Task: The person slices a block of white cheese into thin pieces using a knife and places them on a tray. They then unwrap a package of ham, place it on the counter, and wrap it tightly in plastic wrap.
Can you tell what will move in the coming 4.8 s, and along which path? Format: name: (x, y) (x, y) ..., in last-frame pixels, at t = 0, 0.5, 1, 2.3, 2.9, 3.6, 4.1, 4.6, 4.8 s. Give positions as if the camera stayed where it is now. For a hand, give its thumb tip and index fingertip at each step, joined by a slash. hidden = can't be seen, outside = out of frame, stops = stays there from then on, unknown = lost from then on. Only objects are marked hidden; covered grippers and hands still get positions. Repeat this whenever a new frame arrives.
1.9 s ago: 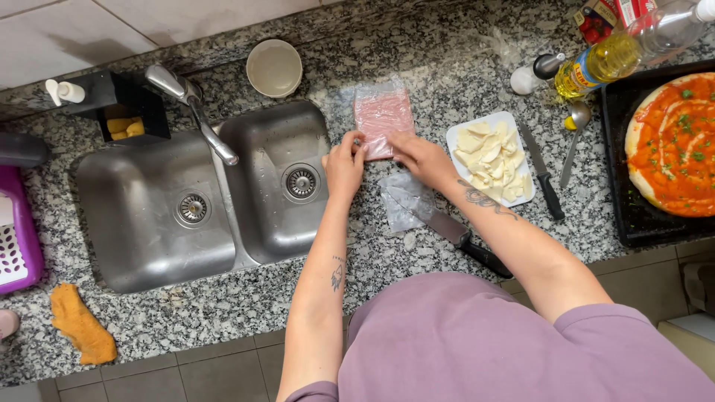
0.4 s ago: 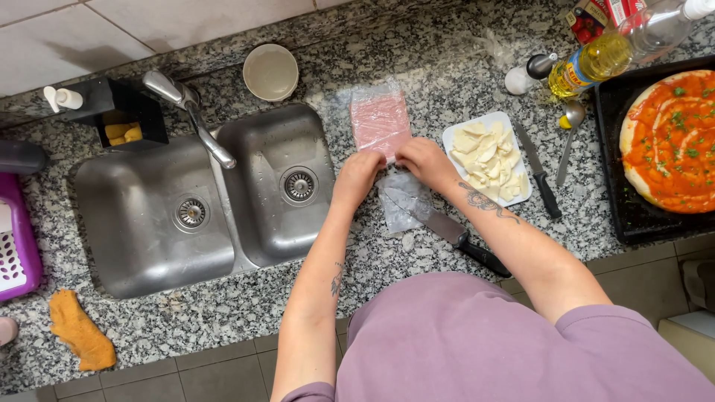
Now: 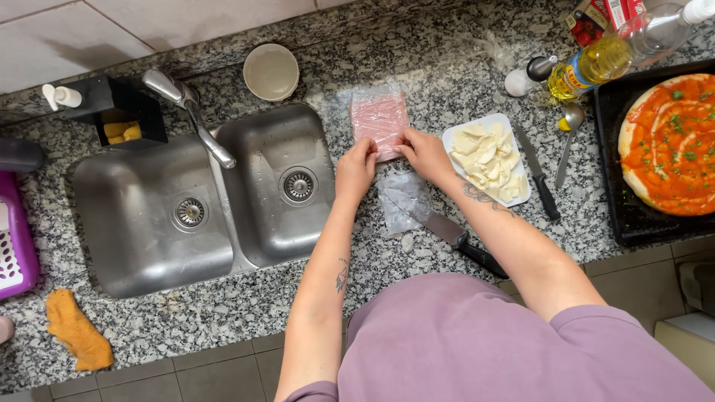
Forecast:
pink ham slices in plastic wrap: (380, 126) (380, 126) (380, 129) (382, 124) (382, 105) (375, 108) stops
left hand: (379, 155)/(375, 151) (376, 148)/(361, 143) (367, 152)/(354, 151) (369, 118)/(363, 111) (380, 114)/(383, 95) (377, 151)/(378, 148) (377, 138)/(376, 135) (375, 147)/(376, 139) (372, 148)/(374, 144)
right hand: (396, 147)/(399, 145) (393, 142)/(391, 142) (397, 187)/(394, 149) (383, 112)/(391, 101) (412, 189)/(411, 183) (400, 138)/(403, 134) stops

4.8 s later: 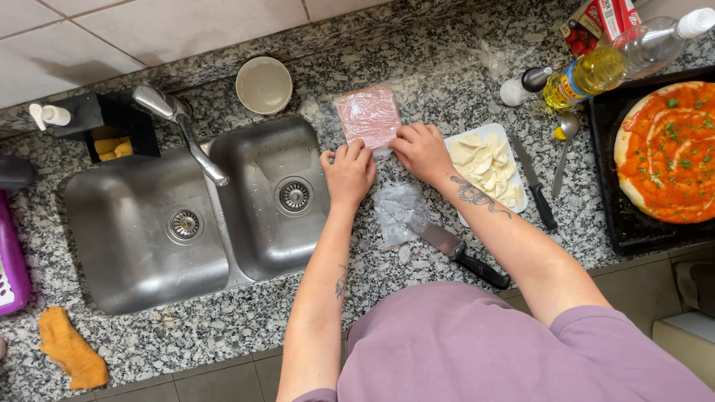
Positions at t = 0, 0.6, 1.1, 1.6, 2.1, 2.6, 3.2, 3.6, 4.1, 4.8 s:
left hand: (368, 159)/(369, 155) (380, 142)/(378, 139) (380, 149)/(378, 144) (396, 140)/(389, 137) (390, 146)/(389, 140) (371, 156)/(374, 149) (376, 187)/(371, 188) (368, 166)/(371, 164) (379, 153)/(374, 151) (370, 153)/(368, 152)
right hand: (395, 145)/(395, 145) (393, 141)/(400, 140) (394, 140)/(398, 132) (402, 146)/(410, 133) (408, 157)/(408, 146) (408, 155)/(388, 139) (398, 162)/(374, 150) (398, 159)/(383, 148) (395, 150)/(396, 150) (397, 141)/(395, 142)

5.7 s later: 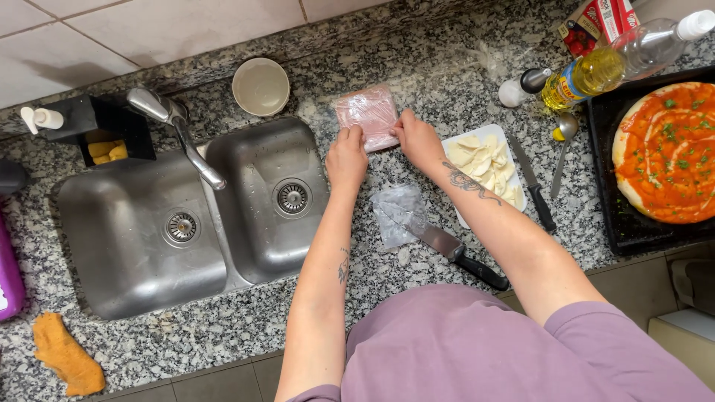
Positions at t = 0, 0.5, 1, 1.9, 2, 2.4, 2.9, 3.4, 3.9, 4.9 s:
pink ham slices in plastic wrap: (366, 118) (369, 118) (368, 120) (369, 115) (363, 118) (363, 120) (362, 117) (362, 116) (367, 116) (404, 231)
left hand: (362, 139)/(360, 138) (407, 157)/(401, 131) (382, 163)/(372, 130) (369, 110)/(360, 84) (339, 99)/(330, 76) (341, 99)/(337, 99) (359, 118)/(350, 91) (340, 138)/(319, 125) (358, 125)/(344, 128) (383, 210)/(368, 177)
right hand: (392, 130)/(401, 128) (393, 126)/(408, 122) (379, 153)/(376, 127) (368, 112)/(363, 85) (365, 118)/(363, 87) (365, 120)/(363, 88) (365, 120)/(361, 88) (363, 122)/(360, 90) (363, 173)/(359, 119) (394, 232)/(401, 201)

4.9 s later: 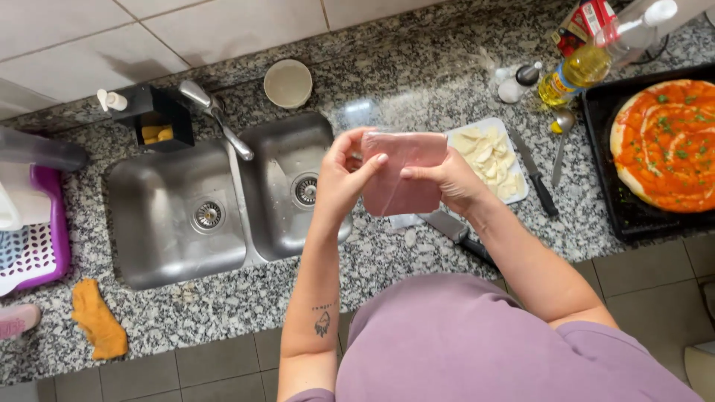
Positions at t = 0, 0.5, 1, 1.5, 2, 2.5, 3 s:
pink ham slices in plastic wrap: (403, 173) (419, 227) (421, 235) (424, 209) (412, 161) (393, 130) (396, 129)
left hand: (386, 153)/(373, 127) (403, 169)/(400, 170) (395, 206)/(390, 204) (409, 182)/(406, 165) (388, 127)/(389, 145) (388, 116)/(385, 95) (380, 129)/(371, 100)
right hand: (395, 172)/(401, 148) (402, 237)/(407, 198) (412, 217)/(414, 195) (423, 197)/(423, 177) (432, 127)/(430, 136) (391, 121)/(389, 97) (433, 90)/(419, 80)

